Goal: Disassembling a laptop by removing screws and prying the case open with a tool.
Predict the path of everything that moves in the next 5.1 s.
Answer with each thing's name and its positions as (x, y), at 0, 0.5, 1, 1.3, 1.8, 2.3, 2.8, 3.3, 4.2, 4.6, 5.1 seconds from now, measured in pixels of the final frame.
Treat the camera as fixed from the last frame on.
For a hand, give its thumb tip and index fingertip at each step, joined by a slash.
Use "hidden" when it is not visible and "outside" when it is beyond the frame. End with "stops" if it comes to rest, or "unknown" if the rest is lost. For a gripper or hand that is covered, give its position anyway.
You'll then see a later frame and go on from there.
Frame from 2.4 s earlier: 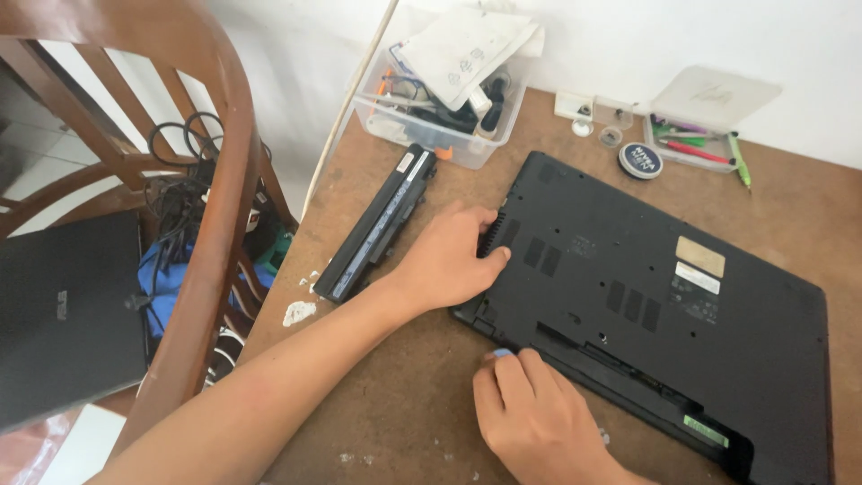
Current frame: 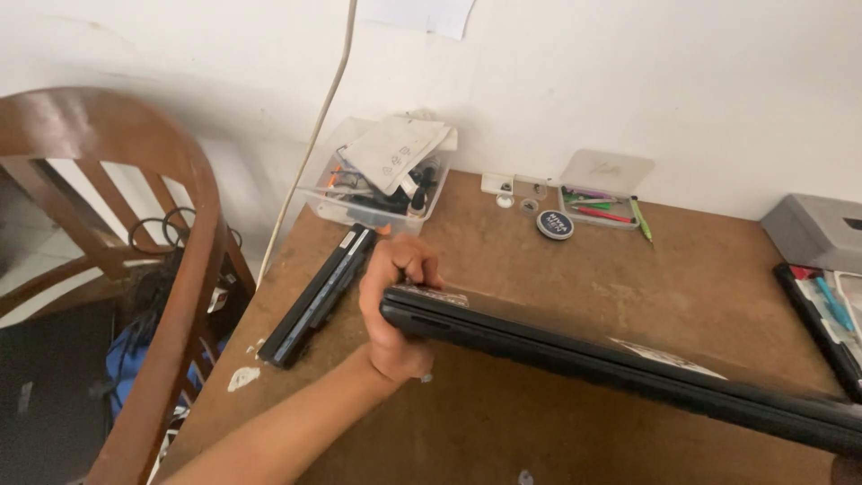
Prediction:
black Acer laptop with stickers: (633, 366) (592, 358) (601, 345) (590, 339) (584, 343) (586, 345) (598, 345) (593, 350) (603, 339) (589, 294) (591, 267)
left hand: (385, 342)/(421, 280) (435, 429)/(451, 340) (431, 388)/(461, 346) (401, 367)/(459, 352) (411, 383)/(469, 364) (461, 422)/(467, 365) (468, 413)/(467, 385) (466, 425)/(467, 380) (496, 339)/(487, 307) (525, 185)/(519, 188) (542, 63)/(496, 90)

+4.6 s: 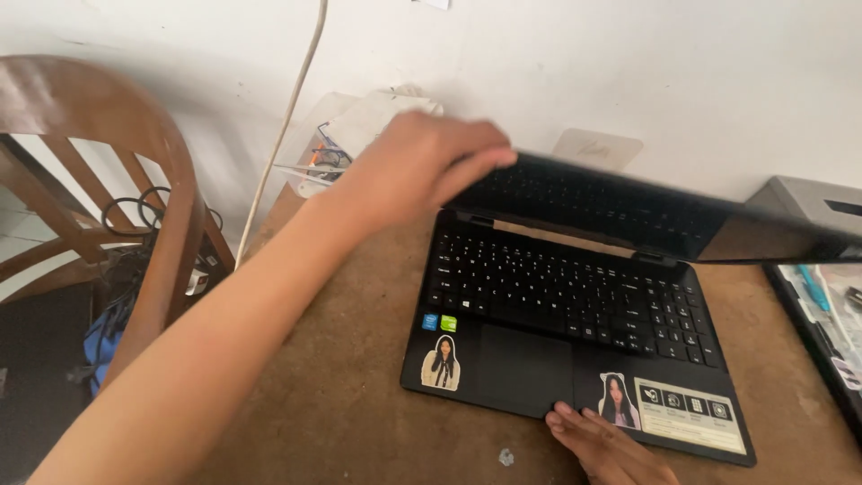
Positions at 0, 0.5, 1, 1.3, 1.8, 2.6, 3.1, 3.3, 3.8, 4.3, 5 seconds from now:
black Acer laptop with stickers: (576, 276) (579, 250) (582, 256) (572, 256) stops
small blue pry pick: hidden hidden (590, 459) (637, 375) (698, 266) (696, 273) (702, 292) (700, 291) (717, 331) (737, 393) (752, 447)
left hand: (512, 160)/(507, 165) (534, 34)/(486, 63) (527, 30)/(515, 37) (533, 125)/(527, 120) (637, 275)/(601, 258) (659, 270)/(621, 260) (655, 273)/(626, 260) (653, 274)/(627, 258) (647, 271)/(625, 258) (649, 278)/(627, 256) (646, 278)/(622, 259)
right hand: outside/(555, 419) (562, 459)/(552, 425) (581, 471)/(554, 426) (714, 316)/(700, 312) (705, 262)/(704, 257) (702, 272)/(703, 268) (707, 289)/(703, 284) (707, 292)/(701, 286) (720, 333)/(714, 331) (739, 395)/(732, 393) (749, 443)/(743, 447)

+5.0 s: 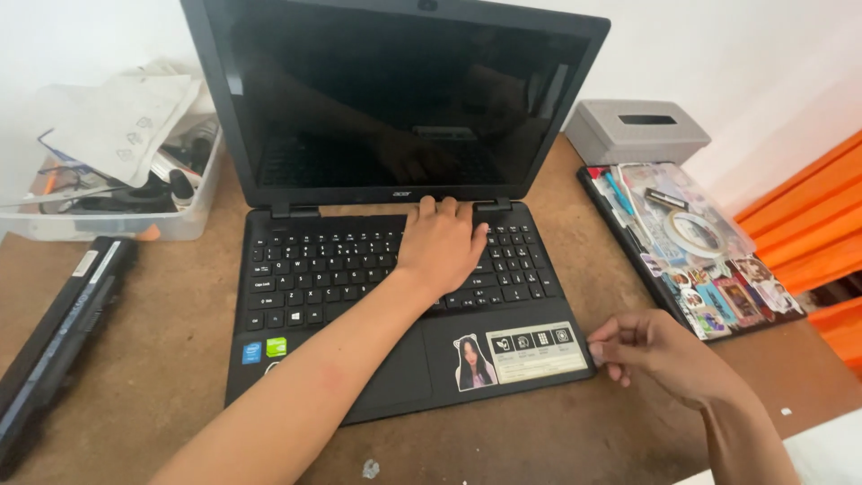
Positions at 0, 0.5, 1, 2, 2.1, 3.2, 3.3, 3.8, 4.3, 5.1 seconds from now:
small blue pry pick: (595, 357) (600, 370) (596, 363) hidden hidden hidden hidden hidden hidden (600, 381)
left hand: (485, 227)/(464, 212) (573, 337)/(573, 321) (570, 320)/(559, 325) (564, 330)/(563, 321) (567, 331)/(564, 322) (567, 327)/(571, 328) (567, 327)/(571, 326) (568, 330)/(565, 327) (565, 336)/(565, 325) (575, 348)/(567, 324)
right hand: (593, 355)/(590, 359) (596, 364)/(590, 367) (594, 361)/(592, 360) (594, 351)/(587, 345) (593, 352)/(587, 347) (596, 349)/(598, 345) (596, 352)/(600, 351) (598, 356)/(605, 349) (598, 356)/(604, 352) (601, 393)/(609, 371)

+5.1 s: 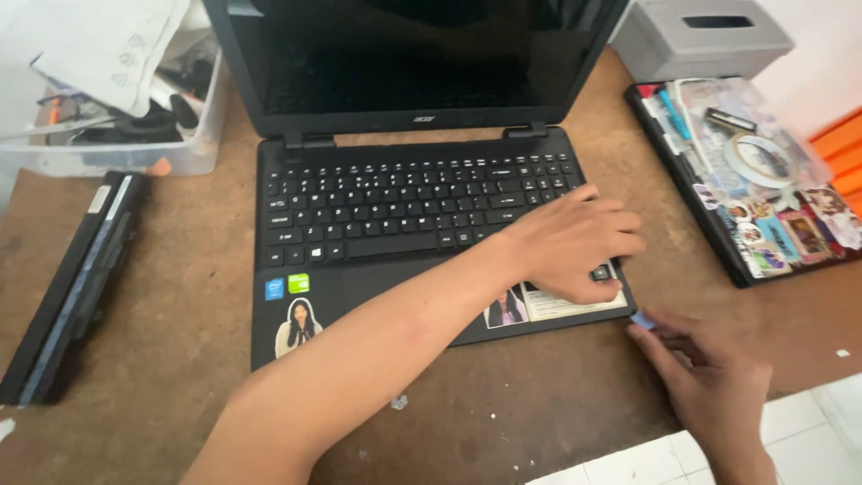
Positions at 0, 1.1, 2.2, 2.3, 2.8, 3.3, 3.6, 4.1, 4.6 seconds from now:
small blue pry pick: (641, 321) (582, 330) (319, 382) (338, 377) (287, 393) (295, 392) (319, 389) (437, 362) (475, 356)
left hand: (617, 286)/(609, 261) (607, 269)/(625, 249) (212, 218)/(251, 201) (219, 223)/(254, 205) (215, 223)/(259, 211) (235, 232)/(257, 216) (236, 233)/(256, 219) (310, 388)/(277, 240) (299, 385)/(284, 256)
right hand: (642, 333)/(652, 310) (598, 334)/(594, 333) (329, 375)/(340, 376) (344, 381)/(353, 377) (288, 384)/(310, 391) (303, 382)/(300, 383) (337, 383)/(317, 374) (439, 359)/(443, 356) (483, 353)/(474, 341)

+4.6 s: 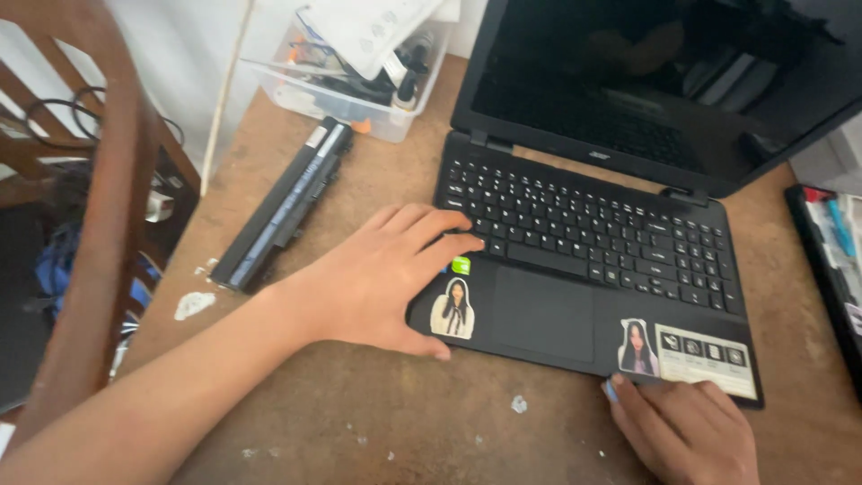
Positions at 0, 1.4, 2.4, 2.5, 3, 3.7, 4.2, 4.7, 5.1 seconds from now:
small blue pry pick: (610, 391) (702, 409) (663, 400) (638, 396) (467, 363) (442, 330) (425, 308) (387, 310) (386, 304)
left hand: (447, 357)/(478, 239) (464, 282)/(456, 207) (461, 251)/(439, 181) (460, 251)/(439, 182) (424, 190)/(422, 167) (382, 150)/(419, 173) (394, 181)/(412, 200) (364, 291)/(373, 289) (373, 395)/(355, 379)
right hand: (616, 390)/(619, 376) (708, 430)/(717, 424) (658, 423)/(671, 420) (635, 419)/(645, 415) (470, 377)/(476, 374) (417, 342)/(406, 345) (410, 339)/(408, 330) (383, 309)/(373, 313) (388, 301)/(383, 303)

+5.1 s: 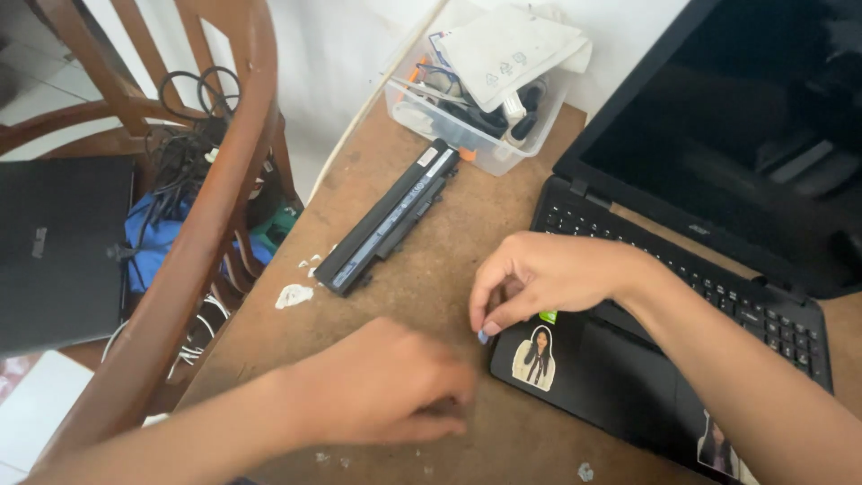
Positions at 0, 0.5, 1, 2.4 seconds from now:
small blue pry pick: (482, 335) (487, 347) (487, 357) (490, 368)
left hand: (458, 425)/(442, 403) (489, 390)/(453, 370) (503, 395)/(435, 374) (507, 391)/(434, 372)
right hand: (486, 334)/(478, 333) (483, 344)/(474, 348) (483, 356)/(477, 360) (487, 368)/(475, 377)

